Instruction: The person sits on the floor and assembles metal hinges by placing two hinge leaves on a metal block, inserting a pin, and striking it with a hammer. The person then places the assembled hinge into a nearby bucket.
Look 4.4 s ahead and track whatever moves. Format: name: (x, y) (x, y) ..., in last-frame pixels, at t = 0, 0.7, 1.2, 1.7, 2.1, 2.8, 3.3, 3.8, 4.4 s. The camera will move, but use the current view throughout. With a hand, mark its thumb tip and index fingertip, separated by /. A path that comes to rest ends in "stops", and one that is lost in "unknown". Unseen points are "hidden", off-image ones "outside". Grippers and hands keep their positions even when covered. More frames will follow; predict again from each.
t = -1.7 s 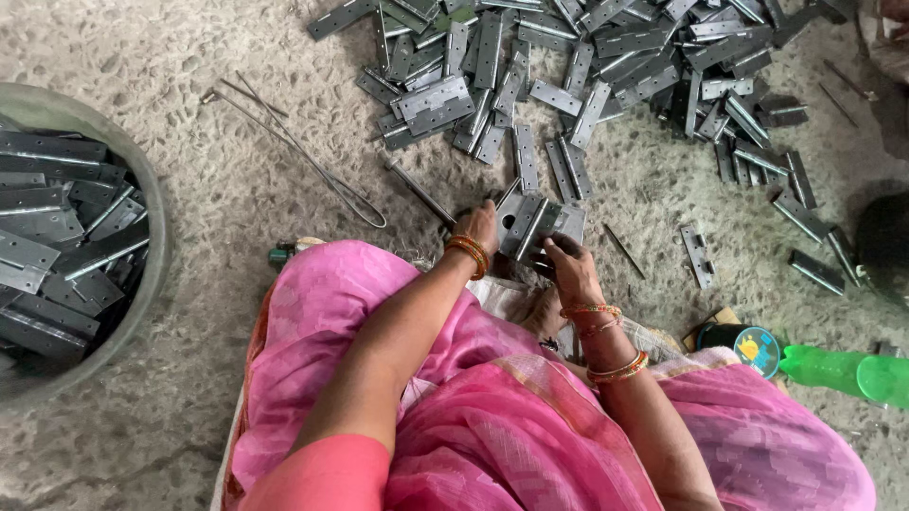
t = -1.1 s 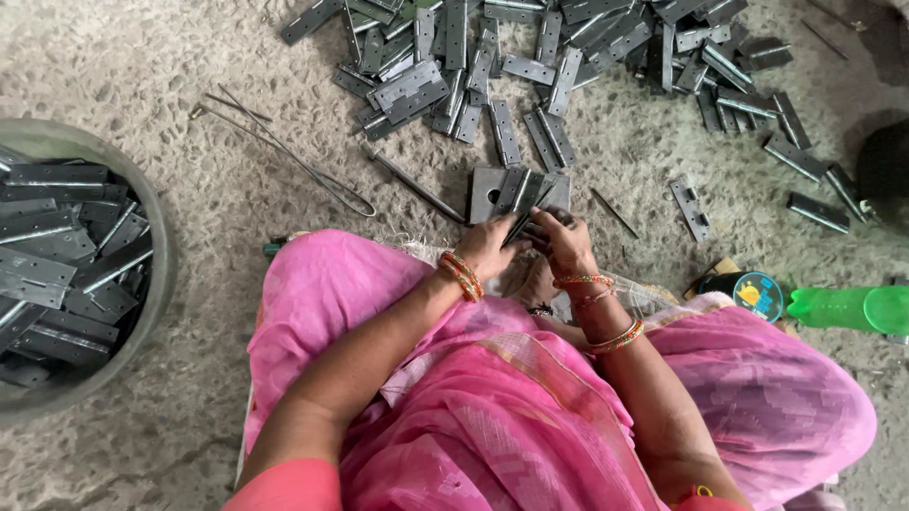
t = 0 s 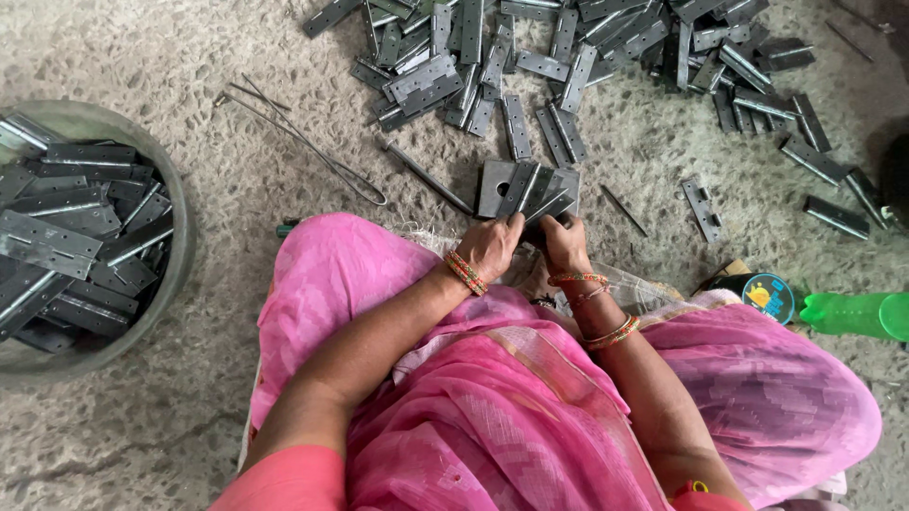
dark steel hinge: (541, 209) (546, 205) (524, 213) (482, 189) (486, 185) (490, 181) (506, 178) (549, 221) (532, 229)
left hand: (511, 232)/(513, 225) (508, 224)/(511, 214) (511, 222)/(506, 216) (479, 191)/(485, 197) (483, 185)/(486, 193) (486, 181)/(490, 190) (498, 189)/(486, 193) (519, 229)/(517, 222) (520, 235)/(521, 242)
right hand: (542, 217)/(536, 216) (538, 210)/(537, 202) (533, 215)/(530, 209) (554, 278)/(541, 250) (601, 372)/(570, 393) (668, 452)/(652, 450) (585, 232)/(578, 216) (545, 225)/(541, 218) (540, 236)/(537, 227)

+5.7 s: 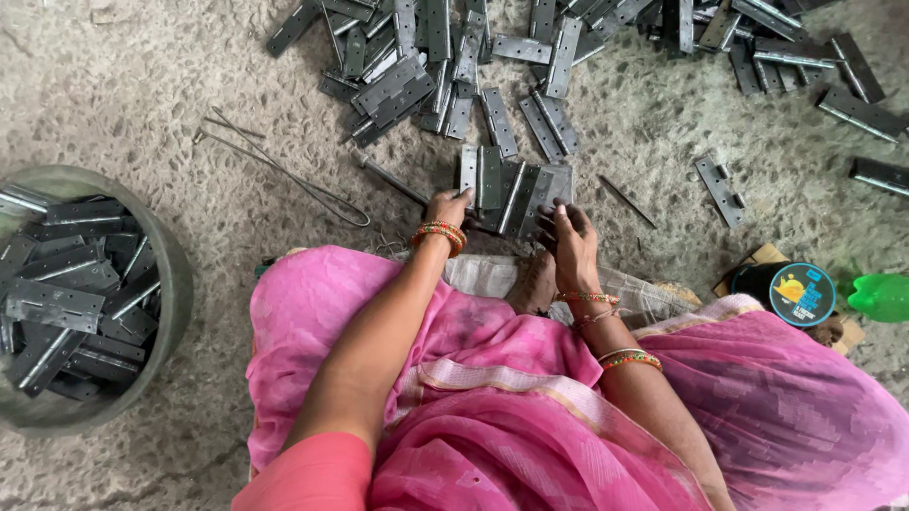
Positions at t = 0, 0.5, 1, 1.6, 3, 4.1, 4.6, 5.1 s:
dark steel hinge: (514, 199) (514, 199) (520, 188) (525, 191) (74, 464) stops
dark steel hinge: (480, 177) (582, 208) (616, 204) (655, 202) (572, 188) (558, 188) (554, 189) (546, 187)
long steel bolt used as a hammer: (392, 180) (392, 180) (392, 180) (392, 180) (401, 188) (401, 31) (536, 186) (169, 46)
left hand: (476, 182)/(473, 192) (512, 202)/(500, 195) (529, 228)/(525, 184) (530, 207)/(526, 189) (428, 176)/(415, 197) (408, 119)/(416, 107) (509, 218)/(505, 197) (387, 155)/(364, 97)
right hand: (562, 208)/(554, 200) (592, 205)/(591, 199) (629, 208)/(635, 203) (661, 204)/(667, 193) (572, 190)/(580, 179) (557, 196)/(560, 176) (553, 199)/(552, 175) (549, 200)/(547, 175)

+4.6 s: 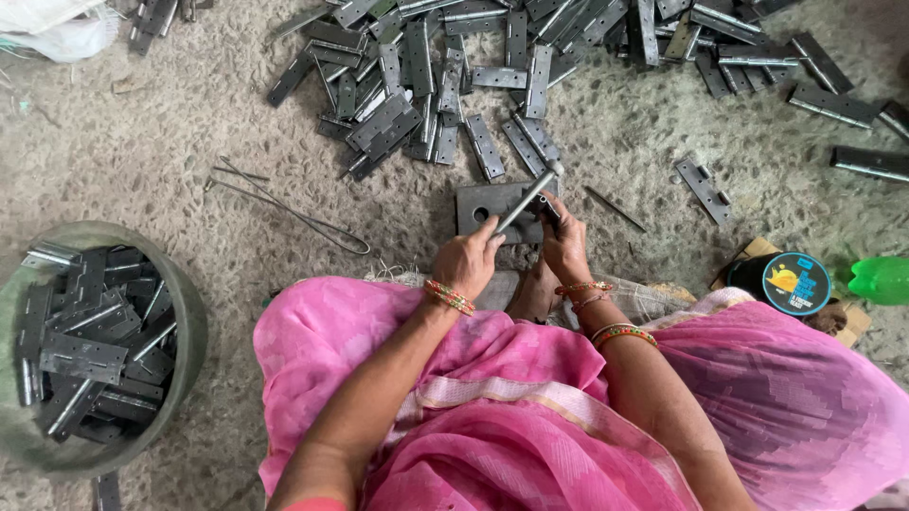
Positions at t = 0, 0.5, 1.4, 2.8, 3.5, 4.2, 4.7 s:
long steel bolt used as a hammer: (520, 206) (173, 124) (415, 138) (431, 89) (491, 144) (481, 201) (494, 209)
left hand: (502, 238)/(497, 218) (370, 188)/(345, 141) (457, 196)/(465, 172) (435, 176)/(436, 158) (476, 199)/(469, 184) (476, 226)/(470, 223) (484, 233)/(479, 232)
right hand: (545, 217)/(542, 195) (541, 218)/(536, 195) (545, 218)/(539, 195) (549, 217)/(542, 192) (554, 217)/(551, 192) (559, 226)/(528, 200) (585, 207)/(581, 189)

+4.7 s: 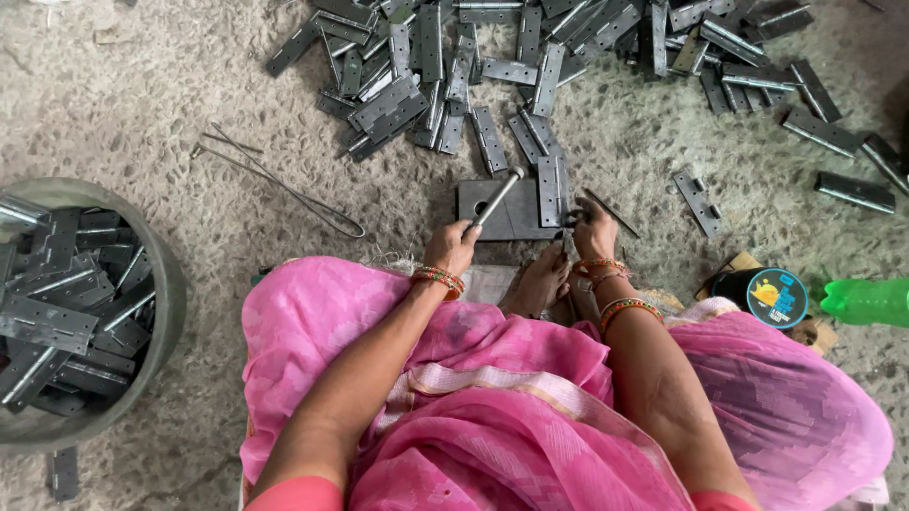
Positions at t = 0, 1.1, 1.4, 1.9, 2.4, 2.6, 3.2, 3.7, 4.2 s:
dark steel hinge: (552, 192) (550, 205) (548, 205) (551, 203) (554, 200) (553, 200) (546, 192) (465, 223) (90, 277)
long steel bolt used as a hammer: (494, 202) (502, 217) (516, 156) (499, 209) (507, 220) (494, 200) (396, 190) stops
left hand: (480, 225)/(474, 224) (481, 246)/(469, 245) (490, 202)/(477, 210) (479, 236)/(462, 239) (489, 242)/(475, 241) (481, 218)/(466, 229) (446, 192)/(438, 197) (464, 223)/(462, 219) (199, 242)/(209, 238)
right hand: (579, 208)/(577, 190) (550, 231)/(567, 210) (550, 232)/(564, 212) (553, 228)/(568, 211) (556, 225)/(572, 207) (555, 228)/(573, 208) (572, 196)/(571, 186) (513, 230)/(501, 224) (565, 222)/(558, 219)

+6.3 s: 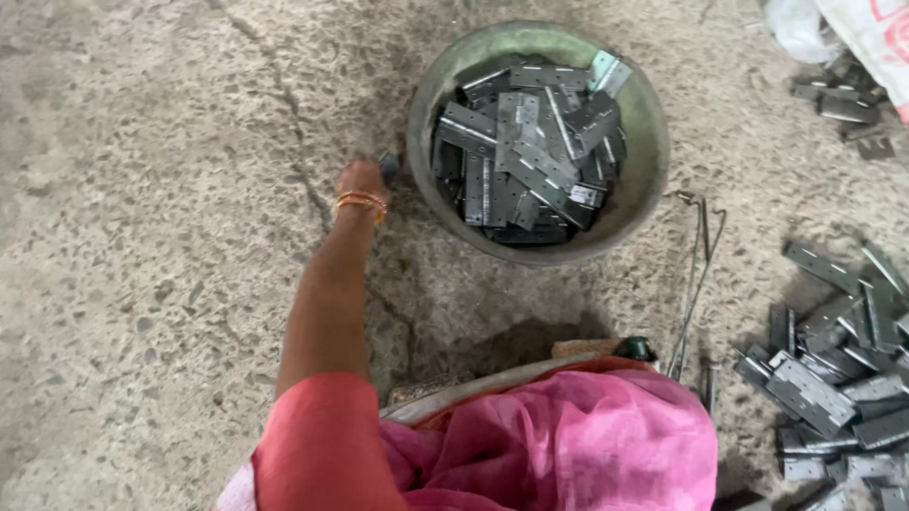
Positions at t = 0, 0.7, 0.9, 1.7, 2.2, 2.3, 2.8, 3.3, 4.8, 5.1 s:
dark steel hinge: (384, 168) (354, 234) (312, 183) (604, 128) stops
left hand: (379, 181)/(372, 167) (344, 211)/(339, 208) (309, 162)/(301, 163) (676, 377)/(692, 352) outside outside outside outside outside outside

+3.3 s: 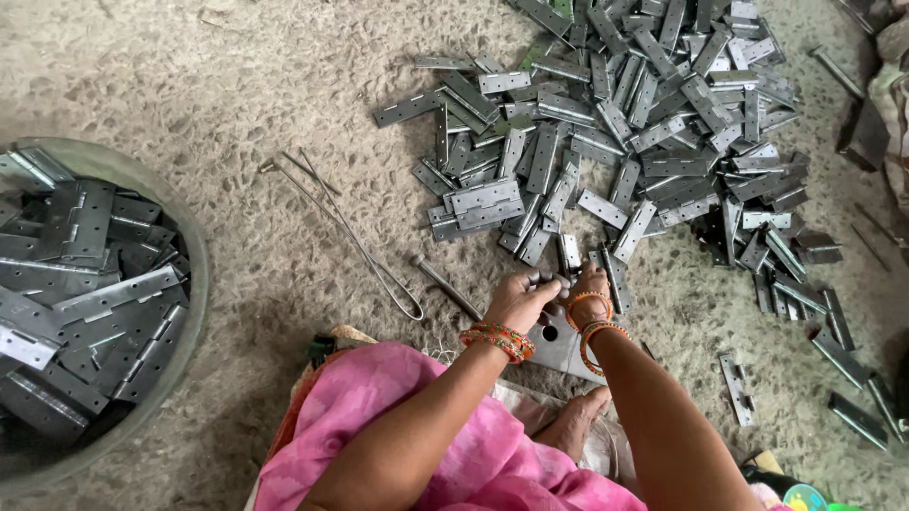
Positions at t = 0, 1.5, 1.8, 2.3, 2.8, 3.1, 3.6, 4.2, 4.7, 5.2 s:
grey steel hinge: (570, 254) (564, 263) (568, 321) (590, 329) (568, 329) (562, 320) (551, 315) (551, 311) (552, 308) (550, 325)
dark steel hinge: (614, 278) (614, 278) (614, 278) (614, 278) (614, 278) (614, 278) (614, 278) (614, 278) (612, 277) (602, 311)
left hand: (557, 284)/(564, 286) (545, 300)/(540, 279) (546, 338)/(544, 325) (573, 339)/(559, 332) (554, 320)/(549, 325) (541, 316)/(531, 311) (567, 324)/(558, 315) (579, 333)/(579, 326) (577, 326)/(580, 325) (570, 317)/(570, 315)
right hand: (556, 292)/(584, 266) (570, 330)/(563, 321) (574, 327)/(563, 326) (580, 337)/(573, 324) (581, 344)/(580, 340) (567, 327)/(567, 312) (597, 307)/(609, 297) (595, 303)/(616, 303) (612, 291)/(621, 291) (616, 313)/(611, 309)

